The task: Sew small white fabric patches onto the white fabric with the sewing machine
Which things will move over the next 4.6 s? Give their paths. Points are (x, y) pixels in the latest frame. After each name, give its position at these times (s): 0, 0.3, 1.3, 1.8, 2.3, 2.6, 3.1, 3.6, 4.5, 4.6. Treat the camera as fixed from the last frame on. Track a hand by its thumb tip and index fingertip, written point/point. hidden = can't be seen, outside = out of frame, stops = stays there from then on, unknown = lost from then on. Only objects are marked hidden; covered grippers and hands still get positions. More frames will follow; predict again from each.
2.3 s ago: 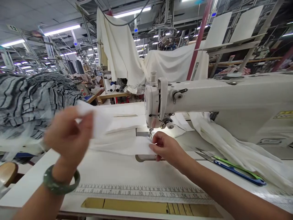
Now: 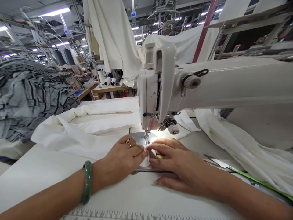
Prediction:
white fabric strip: (89, 144) (90, 144) (88, 145) (89, 145) (89, 145) (89, 144) (90, 144) (89, 145) (83, 138) (83, 138)
left hand: (141, 155)/(146, 154) (142, 157)/(149, 153) (137, 154)/(149, 148) (141, 159)/(149, 154) (141, 162)/(149, 158) (141, 160)/(148, 159) (141, 158)/(149, 159) (141, 162)/(149, 158) (138, 141)/(147, 145) (138, 140)/(147, 144)
right hand: (156, 183)/(149, 167) (158, 180)/(150, 165) (159, 174)/(152, 163) (160, 175)/(152, 165) (161, 167)/(148, 158) (160, 166)/(148, 162) (162, 168)/(150, 162) (163, 169)/(149, 163) (156, 165)/(149, 146) (156, 164)/(149, 146)

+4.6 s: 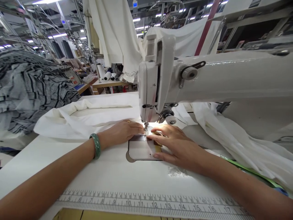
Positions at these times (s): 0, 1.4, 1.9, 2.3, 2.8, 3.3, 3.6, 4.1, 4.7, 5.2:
white fabric strip: (85, 129) (72, 147) outside outside hidden hidden hidden hidden hidden hidden
white fabric strip: hidden hidden hidden hidden (62, 123) (59, 123) (52, 121) (62, 121) (68, 123) (78, 135)
left hand: (137, 132)/(146, 135) (125, 163)/(128, 156) unknown
right hand: (154, 153)/(148, 138) (137, 157)/(131, 154) unknown

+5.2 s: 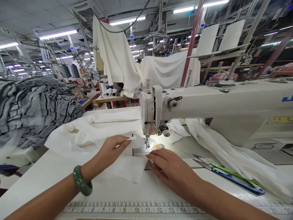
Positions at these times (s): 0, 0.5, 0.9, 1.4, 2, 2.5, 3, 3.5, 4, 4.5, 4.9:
white fabric strip: (94, 147) (93, 153) (95, 147) (105, 142) (107, 142) (106, 142) (104, 144) stops
left hand: (131, 141)/(133, 147) (127, 167)/(138, 161) (132, 148)/(138, 146) (144, 156)/(147, 156) (145, 156)/(150, 157) (144, 159)/(150, 157) (147, 152)/(150, 152) (146, 153)/(149, 151) (145, 153)/(148, 152) (145, 155)/(149, 155) (148, 155)/(151, 159)
right hand: (154, 164)/(145, 159) (149, 156)/(150, 155) (154, 170)/(149, 163) (154, 168)/(150, 162) (155, 168)/(150, 163) (156, 170)/(149, 165) (158, 164)/(151, 158) (158, 166)/(151, 157) (158, 166)/(150, 157) (159, 165)/(151, 160) (158, 163)/(152, 162)

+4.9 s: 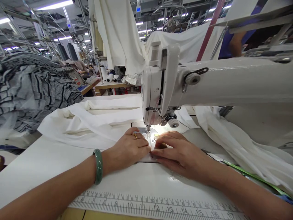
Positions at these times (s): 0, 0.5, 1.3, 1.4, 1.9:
white fabric strip: (96, 133) (96, 132) (92, 126) stops
left hand: (147, 147)/(150, 151) (144, 150)/(149, 151) (143, 134)/(148, 137) stops
right hand: (157, 156)/(151, 155) (158, 157)/(148, 154) (157, 153)/(151, 143) (158, 153)/(151, 144) (158, 152)/(152, 147)

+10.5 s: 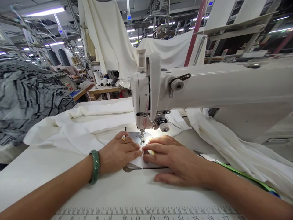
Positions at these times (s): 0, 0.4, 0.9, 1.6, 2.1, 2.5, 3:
left hand: (135, 154)/(142, 154) (133, 152)/(144, 146) (134, 151)/(143, 147) (137, 157)/(144, 155) (138, 156)/(144, 156) (137, 157)/(144, 158) (134, 148)/(143, 151)
right hand: (154, 179)/(142, 159) (154, 171)/(145, 154) (155, 172)/(145, 154) (156, 175)/(146, 162) (157, 176)/(146, 164) (155, 173)/(142, 160) (154, 167)/(143, 155)

